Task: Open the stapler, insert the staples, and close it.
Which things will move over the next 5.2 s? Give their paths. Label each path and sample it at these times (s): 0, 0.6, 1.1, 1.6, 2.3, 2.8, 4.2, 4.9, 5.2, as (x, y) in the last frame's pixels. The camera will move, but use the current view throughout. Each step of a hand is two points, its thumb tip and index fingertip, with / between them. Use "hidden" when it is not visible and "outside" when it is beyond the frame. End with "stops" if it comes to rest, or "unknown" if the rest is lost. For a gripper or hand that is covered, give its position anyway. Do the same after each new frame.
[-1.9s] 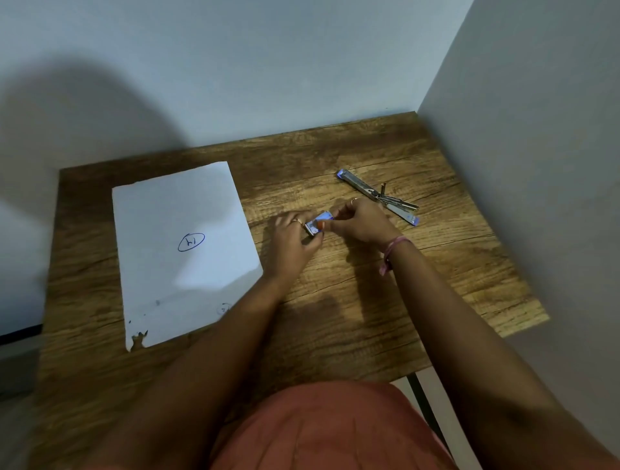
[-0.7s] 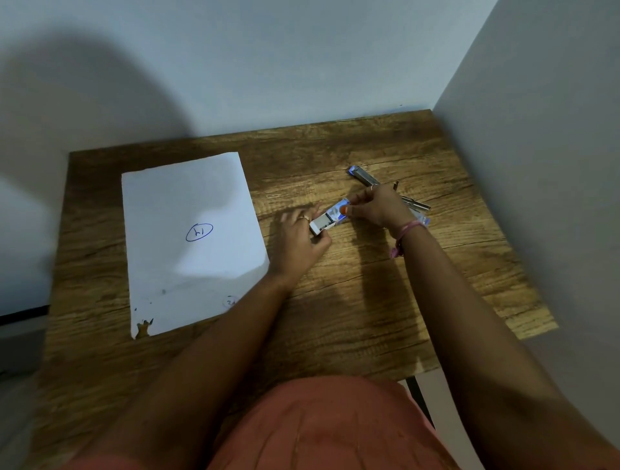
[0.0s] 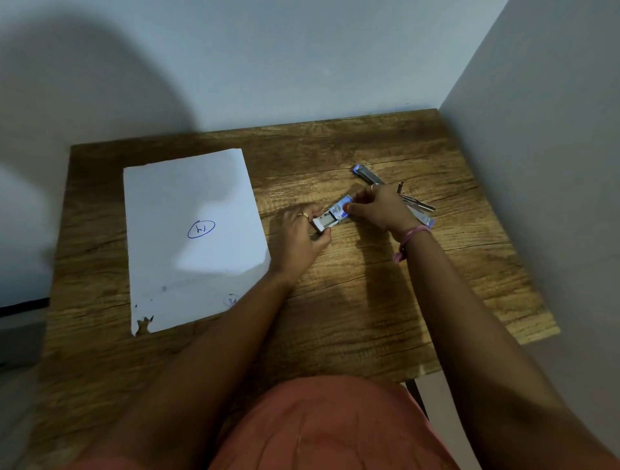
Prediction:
small blue staple box: (333, 214) (328, 217) (324, 218) (318, 222) (319, 219) (337, 211) (321, 218) (330, 212) (325, 214)
right hand: (345, 208)/(350, 206) (334, 215)/(336, 210) (333, 214)/(338, 211) (323, 208)/(335, 208) (332, 208)/(334, 215) (359, 251)/(357, 246) (328, 213)/(331, 213) (349, 205)/(343, 199) (342, 214)/(333, 203)

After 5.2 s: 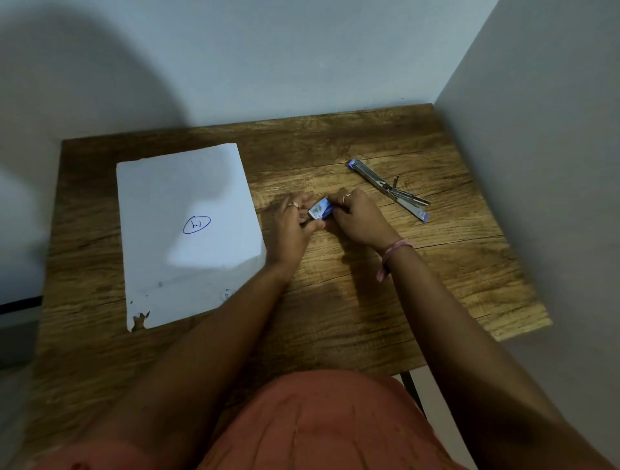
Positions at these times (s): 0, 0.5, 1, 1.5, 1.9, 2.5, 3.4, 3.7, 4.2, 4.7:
small blue staple box: (321, 208) (315, 206) (310, 198) stops
metal stapler with blue tips: (388, 190) (388, 190) (388, 190) (388, 190) (391, 190) (378, 181) (417, 162) (422, 159) (420, 162) (416, 166)
small strip of staples: hidden hidden (353, 242) (389, 233) (406, 236) (410, 235) (450, 201) (439, 192) (436, 194) (429, 194)
left hand: (322, 223)/(308, 193) (327, 217)/(309, 203) (330, 204)/(300, 188) (379, 190)/(373, 179) (403, 184)/(383, 176) (378, 178)/(377, 181) (422, 174)/(438, 151) (431, 174)/(444, 155) (429, 179)/(432, 161) (423, 180)/(426, 167)
right hand: (338, 209)/(329, 198) (364, 223)/(353, 213) (353, 250)/(349, 236) (385, 238)/(388, 232) (400, 240)/(406, 233) (404, 241)/(414, 234) (449, 209)/(458, 195) (437, 200)/(443, 186) (437, 198)/(440, 185) (431, 199)/(435, 183)

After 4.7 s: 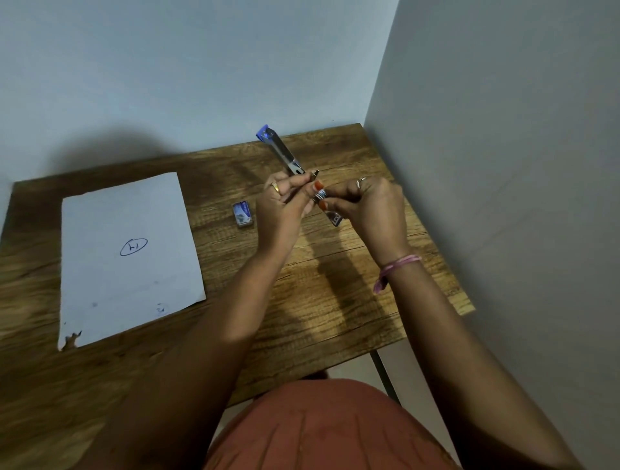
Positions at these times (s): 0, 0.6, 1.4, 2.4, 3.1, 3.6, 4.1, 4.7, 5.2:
metal stapler with blue tips: (301, 173) (299, 172) (295, 173) (285, 173) (281, 176) (284, 175) (279, 173) (287, 174) (305, 187)
left hand: (316, 185)/(313, 174) (313, 183)/(309, 172) (312, 183)/(307, 172) (302, 179)/(296, 168) (302, 181)/(290, 162) (302, 188)/(291, 161) (282, 173)/(251, 155) (281, 187)/(276, 168) (307, 212)/(311, 196)
right hand: (323, 201)/(326, 187) (331, 216)/(330, 181) (354, 201)/(327, 198) (361, 209)/(332, 197) (346, 212)/(336, 191) (338, 210)/(333, 187) (319, 223)/(325, 191) (324, 163)/(325, 161) (310, 153)/(282, 169)

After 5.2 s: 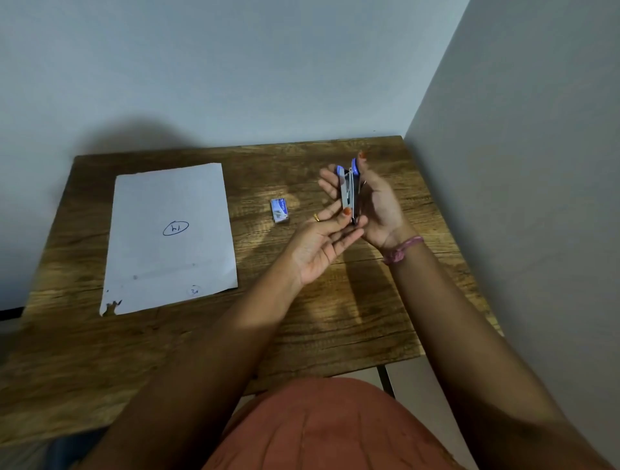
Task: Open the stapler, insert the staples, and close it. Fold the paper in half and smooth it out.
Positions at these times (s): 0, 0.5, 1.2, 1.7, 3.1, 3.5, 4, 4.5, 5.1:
metal stapler with blue tips: (350, 191) (338, 187) (335, 187) (334, 189) hidden (320, 215) stops
white sheet of paper: (172, 234) (172, 234) (172, 234) (172, 234) (172, 234) (172, 234) (170, 234) (172, 236) (153, 174)
left hand: (349, 215)/(354, 200) (343, 212)/(346, 205) (340, 210)/(340, 206) (335, 215)/(339, 211) (206, 230)/(211, 224) (131, 224)/(129, 214) (127, 237)/(101, 233) (124, 229)/(118, 230) (91, 186)/(86, 179)
right hand: (359, 158)/(328, 171) (342, 158)/(320, 168) (339, 156)/(317, 169) (327, 195)/(317, 200) (283, 197)/(288, 191) (220, 216)/(226, 212) (206, 232)/(223, 212) (221, 214)/(222, 215) (211, 150)/(220, 163)

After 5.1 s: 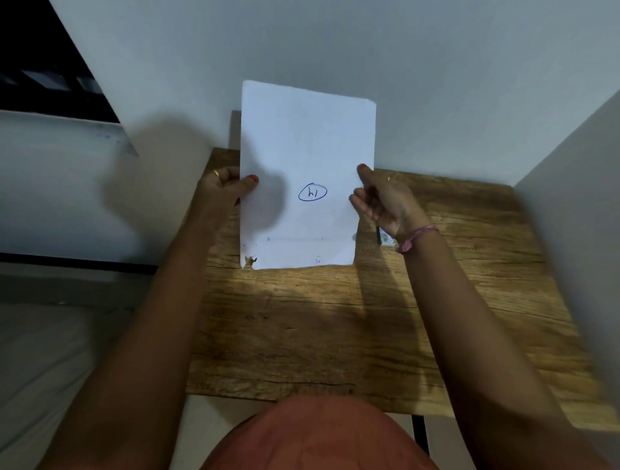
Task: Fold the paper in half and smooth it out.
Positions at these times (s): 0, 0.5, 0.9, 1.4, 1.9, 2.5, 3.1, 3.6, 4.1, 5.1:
white sheet of paper: (306, 179) (303, 137) (311, 231) (304, 234) (300, 236) (299, 235) (300, 234) (303, 239) stops
left hand: (255, 179)/(253, 173) (253, 187)/(247, 175) (272, 259)/(255, 254) (268, 254)/(251, 255) (266, 250)/(247, 252) (265, 247)/(245, 251) (266, 244)/(246, 245) (278, 263)/(259, 269) (285, 267)/(261, 269) (285, 264)/(277, 266)
right hand: (359, 169)/(362, 181) (362, 170)/(361, 181) (356, 250)/(359, 263) (356, 247)/(358, 259) (353, 240)/(354, 245) (353, 233)/(357, 238) (352, 232)/(357, 238) (357, 230)/(366, 232) (359, 232)/(374, 225) (353, 252)/(365, 244)

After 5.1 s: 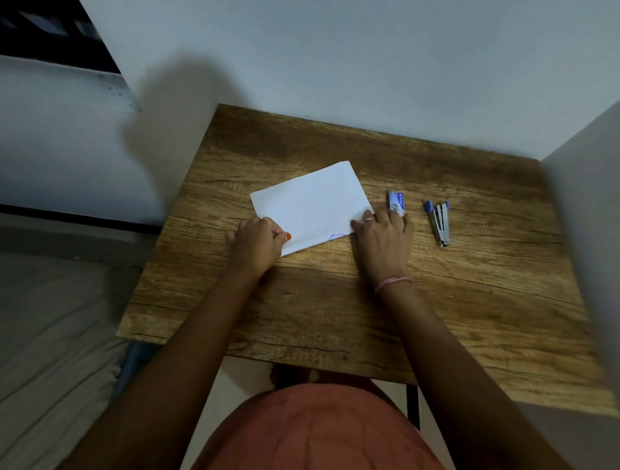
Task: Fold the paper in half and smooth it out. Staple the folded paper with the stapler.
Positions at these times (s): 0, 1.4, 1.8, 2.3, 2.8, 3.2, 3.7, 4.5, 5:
metal stapler with blue tips: (439, 222) (439, 222) (439, 222) (439, 222) (439, 222) (439, 222) (439, 221) (439, 220) (435, 238)
white sheet of paper: (311, 206) (313, 210) (313, 211) (310, 210) (308, 210) (310, 209) (331, 162) (387, 116) (416, 120)
left hand: (286, 231)/(278, 232) (293, 247)/(281, 233) (286, 256)/(281, 233) (287, 257)/(280, 235) (287, 257)/(281, 235) (288, 258)/(282, 237) (296, 210)/(289, 186) (340, 181)/(338, 148) (368, 183)/(366, 150)
right hand: (357, 222)/(371, 214) (301, 265)/(293, 240) (368, 239)/(365, 220) (362, 225)/(379, 227) (361, 215)/(370, 212) (360, 218)/(364, 219) (393, 181)/(403, 180) (435, 217)/(441, 217) (424, 251)/(427, 239)

